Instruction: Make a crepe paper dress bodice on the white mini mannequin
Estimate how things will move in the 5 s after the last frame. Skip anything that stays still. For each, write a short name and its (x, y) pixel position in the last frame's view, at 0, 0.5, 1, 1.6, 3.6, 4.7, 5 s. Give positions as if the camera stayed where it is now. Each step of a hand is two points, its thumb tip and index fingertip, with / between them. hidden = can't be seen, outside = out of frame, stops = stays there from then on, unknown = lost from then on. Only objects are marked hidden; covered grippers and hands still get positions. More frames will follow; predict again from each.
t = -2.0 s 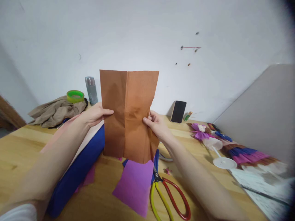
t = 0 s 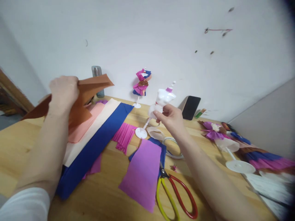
brown crepe paper sheet: (79, 101) (80, 117) (78, 128) stops
cream crepe paper strip: (92, 130) (92, 130) (92, 130) (99, 127) hidden (145, 65) (192, 95)
white mini mannequin: (160, 106) (155, 107) (153, 107) (153, 107) (151, 107) (154, 106) (154, 106)
left hand: (73, 87)/(75, 86) (99, 107)/(99, 108) (110, 113)/(112, 108) (110, 113)/(107, 114) (106, 82)/(117, 80) (127, 116)/(155, 105) (149, 140)/(180, 136)
right hand: (153, 111)/(154, 110) (149, 115)/(147, 109) (149, 116)/(147, 111) (148, 116)/(147, 112) (146, 117)/(145, 109) (167, 114)/(157, 114) (161, 114)/(153, 123)

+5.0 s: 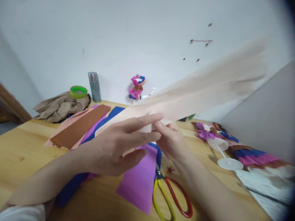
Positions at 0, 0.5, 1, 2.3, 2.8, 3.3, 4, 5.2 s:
cream crepe paper strip: (177, 101) (154, 118) (160, 120) (91, 114) (91, 130) stops
purple crepe paper piece: (139, 179) (139, 179) (139, 179) (139, 179) (139, 176) (131, 145) (141, 129) (149, 133)
left hand: (142, 143)/(167, 138) (138, 128)/(130, 135) (139, 136)/(138, 145) (86, 102)/(84, 103) unknown
right hand: (152, 119)/(146, 127) (172, 107)/(151, 106) unknown

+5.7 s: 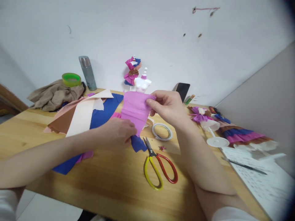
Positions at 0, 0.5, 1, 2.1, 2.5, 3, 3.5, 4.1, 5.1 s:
purple crepe paper piece: (136, 110) (130, 130) (125, 147) stops
short blue crepe paper piece: (137, 142) (122, 132) (144, 112) (135, 104) (139, 107) (135, 100) (139, 98) (141, 95) (140, 95)
left hand: (128, 136)/(128, 140) (117, 117)/(116, 117) (141, 110)/(141, 103) (115, 94)/(119, 88) (117, 106)/(122, 95) (114, 94)/(115, 89) (120, 82)/(121, 84) (130, 87)/(131, 84) (127, 86)/(130, 80)
right hand: (146, 101)/(149, 107) (131, 108)/(128, 110) (147, 96)/(147, 101) (159, 90)/(160, 91) (170, 83)/(170, 84) (166, 93)/(168, 90) (160, 96)/(160, 91) (161, 87)/(161, 87) (165, 81)/(162, 83)

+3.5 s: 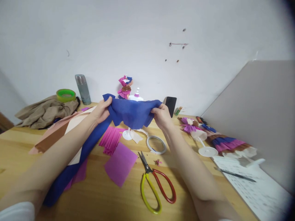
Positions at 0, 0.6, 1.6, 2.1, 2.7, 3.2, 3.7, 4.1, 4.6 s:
left hand: (114, 99)/(116, 100) (124, 104)/(125, 100) (121, 103)/(123, 97) (125, 101)/(123, 98) (125, 99)/(125, 99) (128, 110)/(127, 105) (129, 105)/(125, 101) (132, 108)/(127, 104) (132, 105)/(134, 98)
right hand: (151, 111)/(151, 106) (151, 103)/(152, 103) (154, 98)/(152, 100) (152, 99)/(152, 100) (151, 101)/(149, 103) (140, 108)/(144, 108) (142, 103)/(143, 105) (142, 102)/(142, 107) (141, 104)/(138, 104)

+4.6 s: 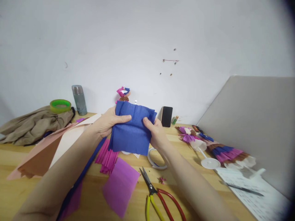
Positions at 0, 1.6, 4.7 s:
short blue crepe paper piece: (133, 129) (120, 131) (120, 131)
right hand: (142, 117)/(138, 116) (134, 138)/(138, 139) (132, 133)/(134, 132)

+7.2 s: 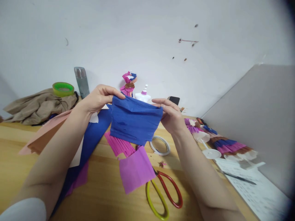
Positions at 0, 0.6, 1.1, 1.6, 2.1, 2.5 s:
left hand: (122, 102)/(123, 97) (126, 105)/(131, 95) (127, 106)/(124, 105) (126, 96)/(129, 100) (127, 113)/(128, 108) (132, 107)/(131, 105)
right hand: (159, 104)/(153, 102) (151, 108)/(154, 112) (152, 107)/(152, 112) (153, 105)/(153, 109) (157, 102)/(157, 107) (157, 106)/(158, 100)

